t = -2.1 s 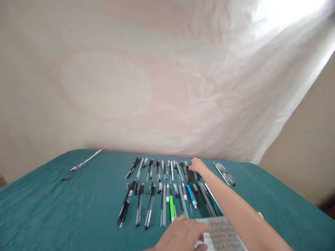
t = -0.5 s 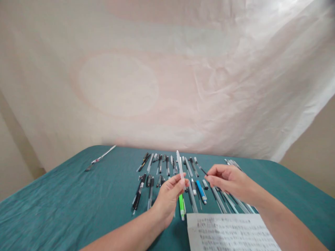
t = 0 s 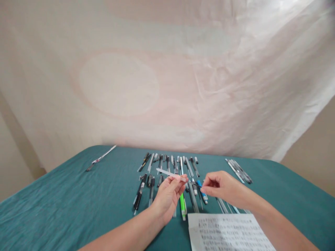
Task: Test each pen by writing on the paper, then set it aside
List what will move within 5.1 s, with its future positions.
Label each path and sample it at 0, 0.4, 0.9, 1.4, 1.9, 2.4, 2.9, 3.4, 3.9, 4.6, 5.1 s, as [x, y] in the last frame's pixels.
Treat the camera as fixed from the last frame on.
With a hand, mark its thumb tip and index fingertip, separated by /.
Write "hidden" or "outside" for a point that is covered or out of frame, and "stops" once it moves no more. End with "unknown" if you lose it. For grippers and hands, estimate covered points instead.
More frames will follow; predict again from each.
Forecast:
translucent grey pen: [172, 175] [172, 176] [176, 180] [178, 184] [177, 182] [178, 185] [179, 185] stops
thin black ink refill: [204, 180] [200, 184] [196, 188] [194, 187] hidden hidden hidden hidden hidden hidden hidden
left hand: [181, 177]/[179, 179] [182, 178]/[181, 180] [185, 183]/[184, 181] [189, 187]/[186, 185] [183, 184]/[182, 181] [188, 188]/[185, 185] [189, 189]/[186, 186] [190, 192]/[187, 188] [189, 189]/[187, 186] [190, 191]/[189, 188] [191, 191]/[191, 190]
right hand: [201, 190]/[206, 194] [202, 190]/[205, 193] [200, 194]/[203, 195] [203, 192]/[200, 186] [211, 172]/[205, 174] [202, 161]/[198, 161] [198, 165]/[197, 164] [201, 164]/[198, 163] [203, 195]/[199, 191] [200, 195]/[196, 191] [201, 196]/[199, 197]

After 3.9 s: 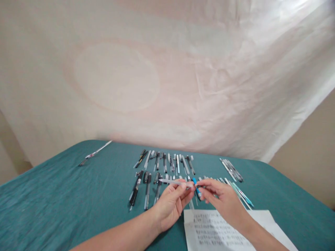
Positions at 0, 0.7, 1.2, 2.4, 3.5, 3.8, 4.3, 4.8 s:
translucent grey pen: [176, 183] [177, 184] [178, 183] [177, 188] [178, 191] stops
small black pen end plug: [197, 185] [196, 188] [196, 187] [197, 191] [196, 196] [198, 198] [197, 196] [198, 195]
left hand: [186, 185]/[184, 183] [188, 187]/[186, 184] [189, 187]/[189, 185] [191, 189]/[191, 191] [192, 193]/[194, 198] stops
right hand: [200, 191]/[196, 187] [197, 191]/[193, 187] [199, 192]/[196, 192] [198, 195]/[196, 196] [197, 197]/[201, 209] [199, 194]/[203, 209] [198, 200]/[200, 205] [198, 199]/[203, 207]

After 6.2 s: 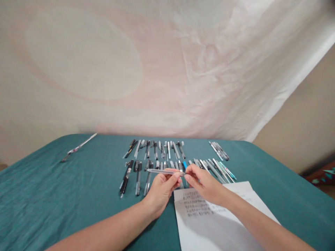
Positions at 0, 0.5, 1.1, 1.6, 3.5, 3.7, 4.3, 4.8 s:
translucent grey pen: [165, 172] [167, 170] [191, 184] [220, 169] [283, 207] [282, 204] stops
small black pen end plug: [184, 174] [189, 187] [197, 209] [240, 167] hidden [316, 208] [313, 207] [313, 207]
left hand: [180, 175]/[180, 173] [182, 174]/[182, 172] [193, 194]/[194, 212] outside/[209, 214] [206, 249]/[208, 216] [206, 246]/[210, 217] [207, 241]/[212, 216] [207, 241]/[212, 216]
right hand: [186, 176]/[187, 179] [187, 174]/[187, 181] [189, 180]/[180, 172] [202, 173]/[199, 173] [259, 202]/[260, 204] [261, 200]/[265, 209] [260, 199]/[261, 207] [260, 199]/[261, 207]

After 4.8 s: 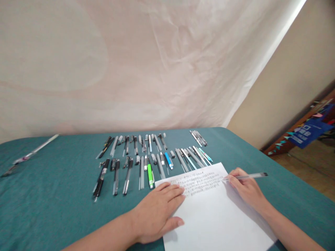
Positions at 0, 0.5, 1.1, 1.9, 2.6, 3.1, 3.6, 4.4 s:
translucent grey pen: [245, 176] [244, 177] [245, 176] [244, 175] [177, 138] [168, 135] [171, 166] [170, 180]
small black pen end plug: [265, 174] [264, 174] [265, 174] [267, 175] hidden hidden [180, 181] [187, 194]
translucent pen cap: [165, 135] [165, 135] [165, 135] [165, 135] [165, 135] [165, 135] [152, 159] [141, 156]
left hand: [184, 224]/[189, 200] [184, 224]/[189, 200] [183, 225]/[189, 200] [183, 224]/[188, 200] [177, 217]/[183, 201] [171, 200]/[176, 193] [149, 159]/[150, 157] [142, 154]/[142, 150]
right hand: [229, 176]/[231, 182] [230, 176]/[231, 181] [230, 176]/[231, 182] [230, 173]/[231, 180] [171, 141]/[169, 135] [165, 138]/[163, 134] [158, 165]/[152, 156] [158, 173]/[150, 172]

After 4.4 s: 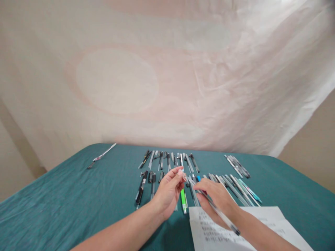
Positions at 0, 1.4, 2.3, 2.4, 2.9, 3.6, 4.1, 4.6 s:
translucent grey pen: [215, 207] [213, 208] [196, 180] [196, 181] [207, 164] [244, 163] [244, 165] [243, 166]
small black pen end plug: [237, 231] [234, 236] [212, 192] hidden hidden hidden hidden hidden
translucent pen cap: [182, 174] [187, 181] [177, 170] [178, 171] [196, 155] [237, 155] [236, 157] [234, 158]
left hand: [184, 172]/[182, 167] [187, 180]/[187, 176] [178, 169]/[175, 166] [179, 171]/[176, 167] [182, 176]/[178, 169] [189, 188]/[191, 184] [188, 188]/[191, 185] [186, 189]/[190, 187]
right hand: [200, 195]/[193, 192] [197, 198]/[191, 201] [205, 179]/[200, 180] [204, 188]/[202, 190] [215, 175]/[215, 177] [248, 170]/[249, 170] [248, 164]/[247, 167] [195, 162]/[197, 159]

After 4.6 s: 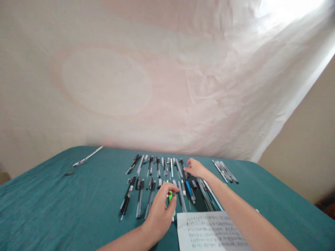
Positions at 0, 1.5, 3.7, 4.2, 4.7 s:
clear pen with black grip: [185, 168] [183, 179] [191, 184] stops
left hand: [174, 197]/[179, 194] [180, 194]/[183, 199] [182, 201]/[184, 203] stops
right hand: [185, 167]/[187, 165] [177, 185]/[179, 183] [179, 162]/[178, 159] [185, 168]/[185, 164] unknown

